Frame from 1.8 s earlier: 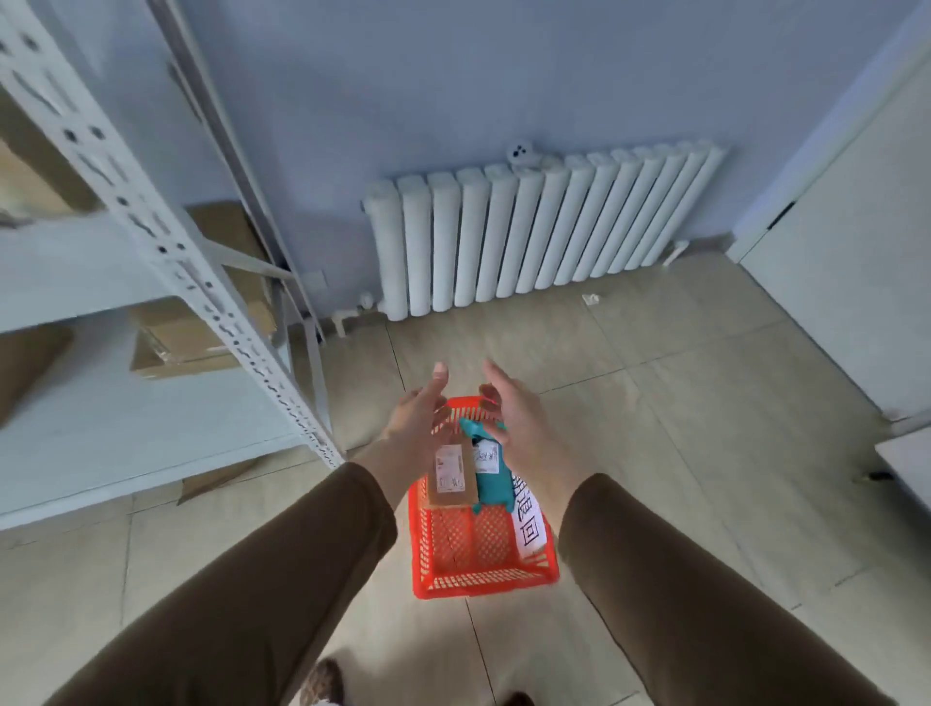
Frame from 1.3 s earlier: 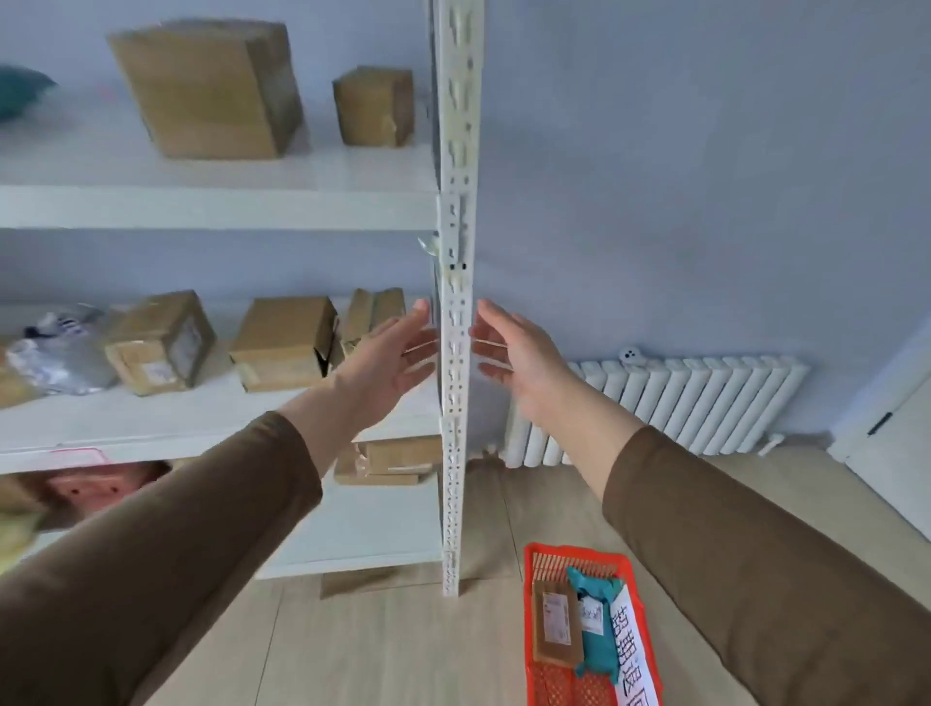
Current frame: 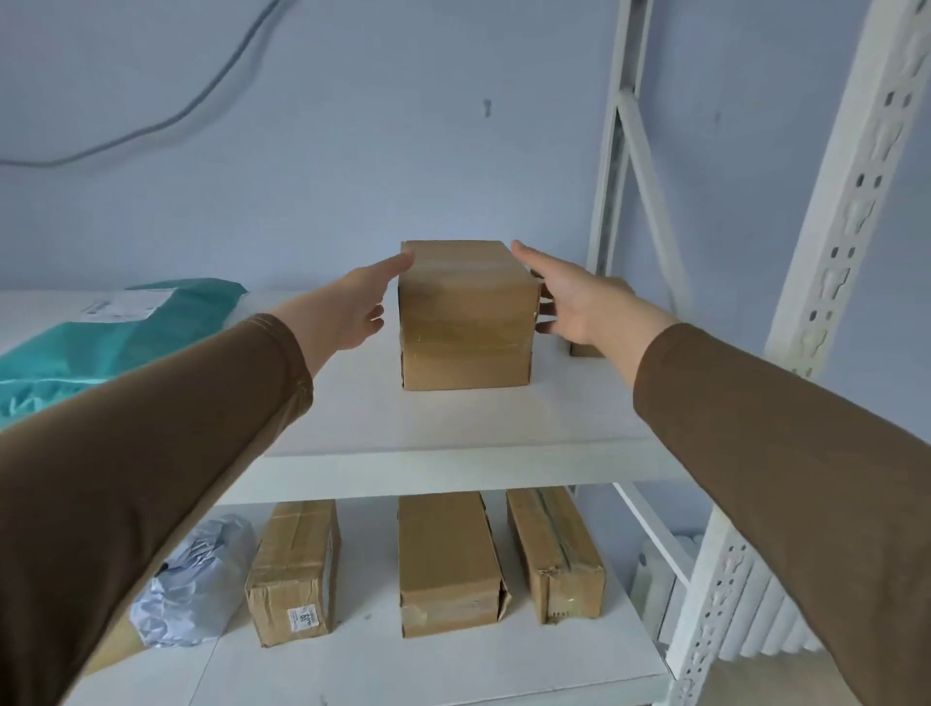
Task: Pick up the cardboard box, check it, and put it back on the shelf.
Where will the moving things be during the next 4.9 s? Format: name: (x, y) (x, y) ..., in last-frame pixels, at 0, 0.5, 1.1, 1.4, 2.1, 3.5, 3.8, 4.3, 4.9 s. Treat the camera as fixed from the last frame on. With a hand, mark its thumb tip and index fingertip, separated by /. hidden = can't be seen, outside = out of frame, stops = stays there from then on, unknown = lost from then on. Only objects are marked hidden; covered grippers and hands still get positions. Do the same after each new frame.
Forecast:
large cardboard box with 09 sticker: (467, 314) (475, 285) (551, 482) (601, 524) (774, 544) (749, 530) (598, 400) (481, 305) (472, 316)
left hand: (424, 256)/(392, 279) (432, 250)/(445, 265) (359, 490)/(461, 456) (411, 521)/(502, 507) outside/(732, 513) outside/(552, 478) (499, 395)/(511, 394) (433, 266)/(439, 292) (455, 240)/(409, 209)
right hand: (502, 241)/(504, 274) (521, 263)/(524, 266) outside/(786, 427) outside/(893, 482) outside/(836, 507) outside/(839, 565) (749, 371)/(682, 394) (554, 249)/(536, 290) (579, 291)/(571, 300)

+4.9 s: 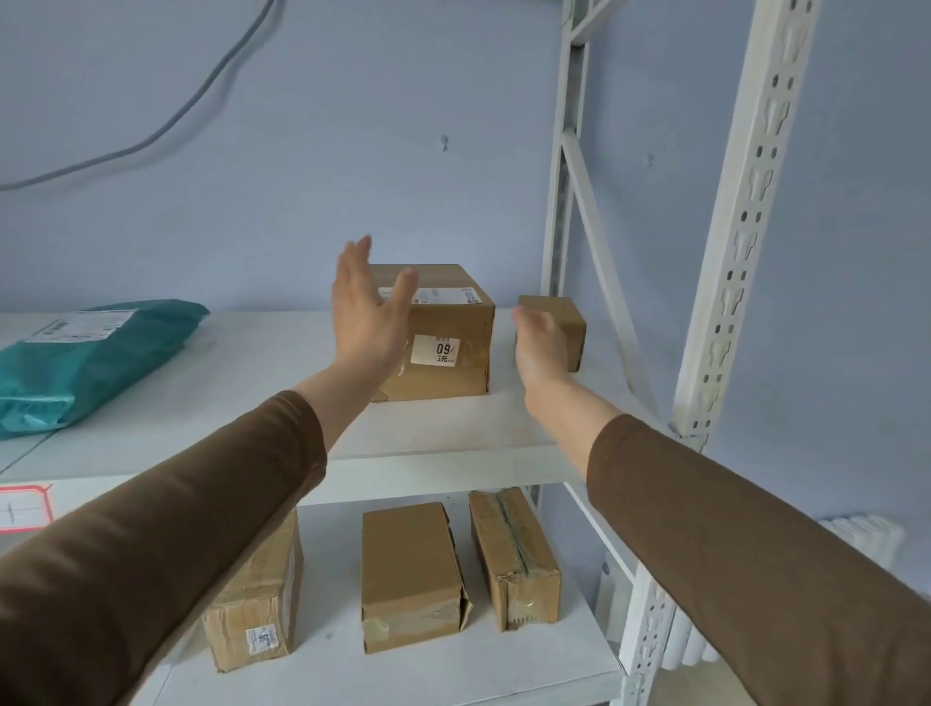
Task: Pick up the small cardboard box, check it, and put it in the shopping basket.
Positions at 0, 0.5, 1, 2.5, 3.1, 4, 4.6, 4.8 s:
small flat cardboard box with white label: (557, 329) (551, 332) (567, 322) (710, 575) outside outside outside outside
left hand: (407, 264)/(365, 236) (543, 295)/(511, 293) (549, 308)/(540, 317) (586, 623)/(602, 497) outside/(717, 633) outside outside outside
right hand: (523, 309)/(518, 318) (585, 307)/(597, 312) (596, 305)/(591, 321) (840, 679)/(778, 563) outside/(752, 624) outside outside outside

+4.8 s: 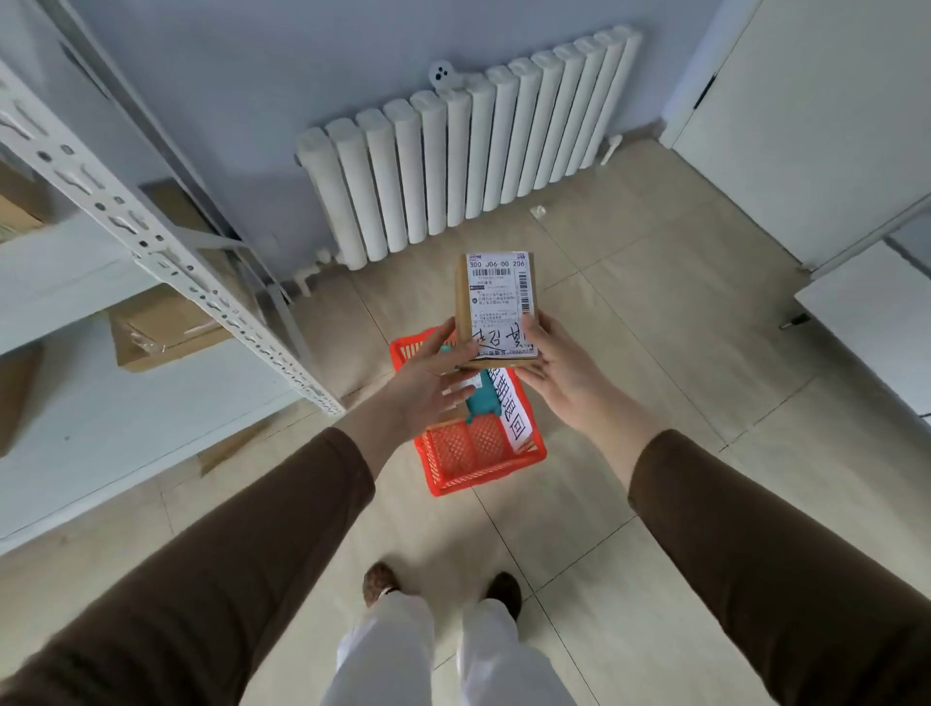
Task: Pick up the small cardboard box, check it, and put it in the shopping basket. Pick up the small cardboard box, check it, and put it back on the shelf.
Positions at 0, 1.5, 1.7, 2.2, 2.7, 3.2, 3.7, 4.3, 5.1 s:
small flat cardboard box with white label: (496, 307) (453, 445) (453, 446) (449, 442) (449, 442) (449, 442) hidden hidden hidden
left hand: (489, 350)/(469, 325) (459, 458)/(451, 459) (458, 459)/(450, 459) unknown
right hand: (517, 317)/(515, 313) (459, 448)/(459, 440) (461, 449)/(457, 442) (462, 423)/(460, 428) (364, 310)/(363, 318) outside unknown

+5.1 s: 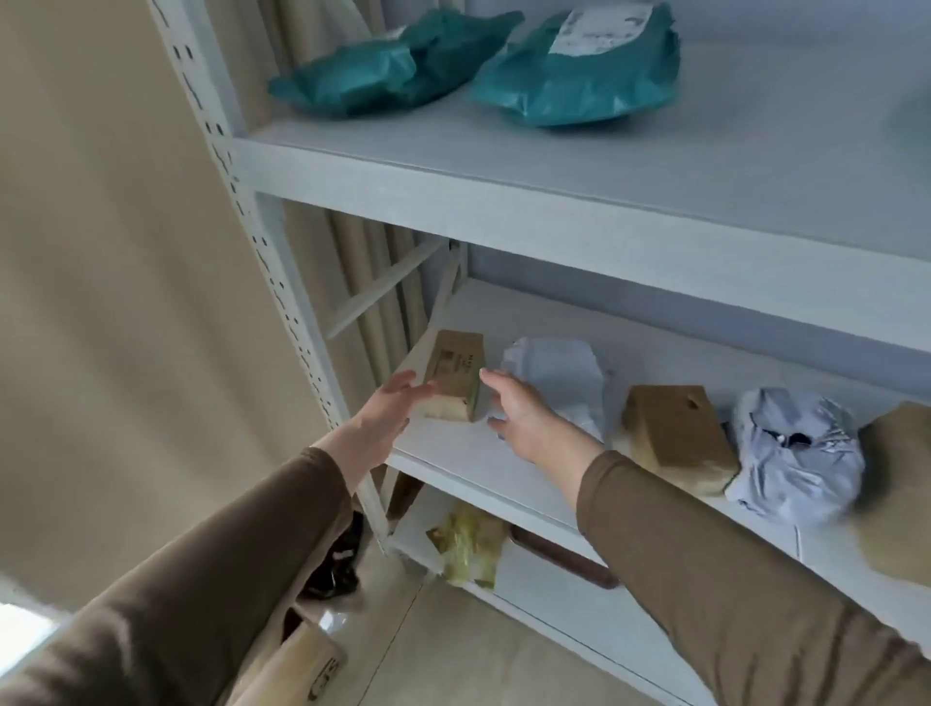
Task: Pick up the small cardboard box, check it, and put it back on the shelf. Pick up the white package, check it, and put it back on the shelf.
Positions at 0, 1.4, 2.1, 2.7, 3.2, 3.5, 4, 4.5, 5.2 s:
small MYFA cardboard box marked 8772: (452, 374) (431, 506) (523, 510) (504, 522) (484, 468) (424, 421) (435, 364) (445, 351) (444, 356)
white plastic mailer package: (557, 381) (557, 381) (557, 381) (557, 381) (557, 381) (557, 381) (557, 381) (557, 381) (544, 395)
left hand: (437, 392)/(421, 377) (386, 568)/(454, 530) (453, 541)/(509, 486) (443, 496)/(478, 472) (423, 518)/(435, 449) (415, 469)/(395, 441) (417, 382)/(413, 382) (428, 365)/(428, 367) (527, 377)/(498, 371)
right hand: (481, 376)/(478, 379) (432, 542)/(483, 482) (586, 538)/(552, 517) (498, 614)/(566, 531) (578, 464)/(590, 461) (405, 444)/(430, 426) (430, 385)/(434, 391) (445, 382)/(447, 368) (570, 412)/(589, 405)

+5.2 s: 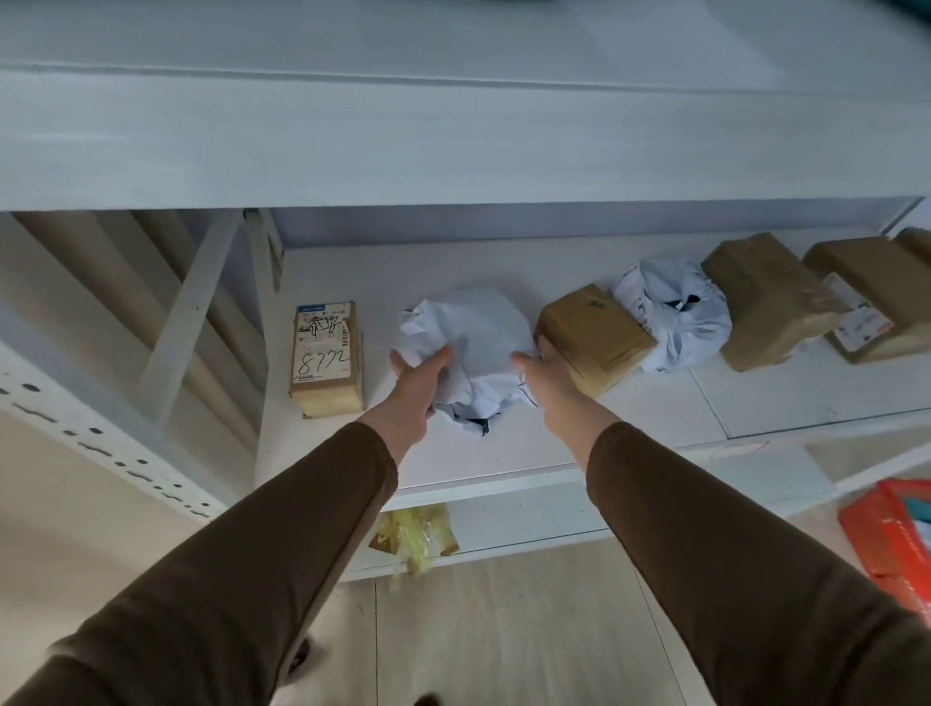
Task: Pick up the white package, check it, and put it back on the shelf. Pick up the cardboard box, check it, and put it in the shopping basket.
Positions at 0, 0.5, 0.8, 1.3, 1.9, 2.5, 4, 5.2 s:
white plastic mailer package: (468, 354) (528, 464) (611, 507) (794, 608) (831, 589) (638, 513) (461, 346) (461, 346)
taped cardboard box with shipping label: (595, 338) (595, 338) (595, 338) (595, 338) (595, 338) (595, 338) (586, 334) (859, 435)
left hand: (453, 344)/(403, 349) (520, 469)/(520, 469) (665, 575)/(608, 503) (730, 629)/(798, 591) (597, 627)/(632, 549) (630, 571)/(545, 517) (607, 363)/(593, 351) (851, 461)/(905, 461)
right hand: (512, 359)/(519, 344) (603, 437)/(588, 408) (714, 472)/(680, 441) outside/(781, 535) (828, 705)/(891, 555) (702, 539)/(661, 511) (617, 349)/(631, 317) outside

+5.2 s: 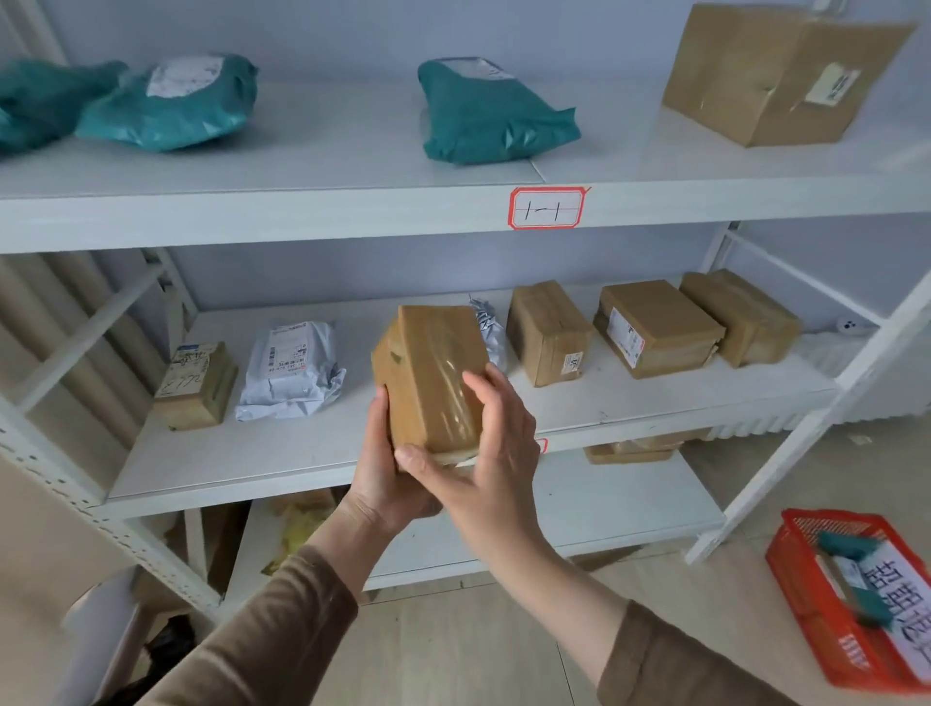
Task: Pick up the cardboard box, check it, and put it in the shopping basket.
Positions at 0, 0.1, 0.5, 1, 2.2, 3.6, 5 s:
taped cardboard box with shipping label: (432, 381) (454, 399) (499, 421) (431, 445) (487, 475) (605, 417) outside
left hand: (385, 386)/(450, 394) (413, 380)/(443, 382) (428, 390)/(446, 368) (380, 378)/(437, 423) (463, 469)/(442, 382) (576, 452)/(540, 398) outside
right hand: (401, 449)/(464, 371) (453, 415)/(492, 373) (538, 397)/(496, 402) (463, 484)/(466, 384) (486, 474)/(472, 420) (612, 423)/(604, 429) outside

